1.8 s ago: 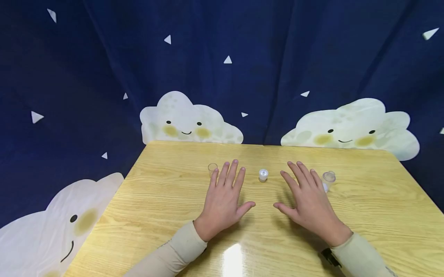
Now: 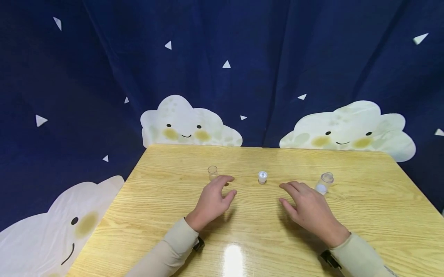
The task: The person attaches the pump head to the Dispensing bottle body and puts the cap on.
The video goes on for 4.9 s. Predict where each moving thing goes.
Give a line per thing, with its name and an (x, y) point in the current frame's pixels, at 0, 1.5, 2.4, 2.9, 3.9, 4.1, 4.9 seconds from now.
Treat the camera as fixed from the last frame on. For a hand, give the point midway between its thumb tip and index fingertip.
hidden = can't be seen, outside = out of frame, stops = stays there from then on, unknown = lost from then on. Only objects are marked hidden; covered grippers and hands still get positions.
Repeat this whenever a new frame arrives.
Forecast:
right hand: (282, 192) (314, 181) (331, 176) (334, 177) (322, 183) stops

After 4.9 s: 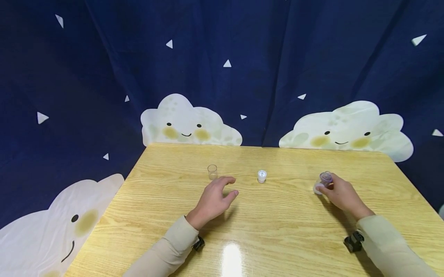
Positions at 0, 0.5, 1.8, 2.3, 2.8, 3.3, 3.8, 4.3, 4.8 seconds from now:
clear plastic bottle body: (323, 183) (323, 183) (322, 180) (322, 180) (321, 176) (319, 176) (314, 175) (308, 181) (300, 186)
right hand: (321, 184) (320, 184) (319, 179) (319, 179) (319, 176) (316, 175) (311, 178) (306, 182) (297, 186)

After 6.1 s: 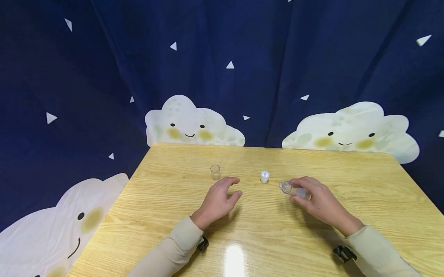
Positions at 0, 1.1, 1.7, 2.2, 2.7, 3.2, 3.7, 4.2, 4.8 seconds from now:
left hand: (242, 186) (243, 173) (253, 167) (263, 168) (268, 172) (268, 177) (268, 176) (267, 176) (262, 174)

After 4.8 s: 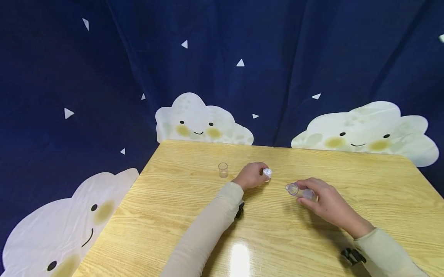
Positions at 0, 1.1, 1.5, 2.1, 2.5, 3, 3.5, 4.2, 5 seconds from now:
clear plastic bottle body: (300, 192) (296, 188) (294, 187) (295, 186) (293, 187) (292, 187) (292, 186) (290, 186) (288, 189)
white pump head: (267, 173) (255, 170) (252, 174) (254, 175) (251, 179) (258, 182) (259, 182) (260, 182) (265, 185)
left hand: (270, 173) (260, 171) (257, 175) (258, 176) (256, 180) (264, 183) (265, 183) (265, 183) (270, 187)
right hand: (298, 192) (294, 189) (292, 188) (292, 186) (290, 187) (289, 187) (289, 187) (287, 187) (286, 189)

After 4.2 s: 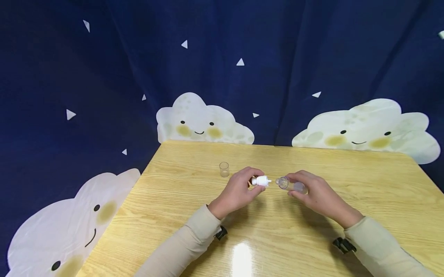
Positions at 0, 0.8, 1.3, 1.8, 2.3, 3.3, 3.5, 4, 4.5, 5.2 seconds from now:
white pump head: (262, 181) (266, 184) (268, 184) stops
left hand: (266, 182) (271, 185) (274, 186) (274, 185) (275, 184) (272, 181) (272, 183) (274, 184) (275, 181) (273, 185)

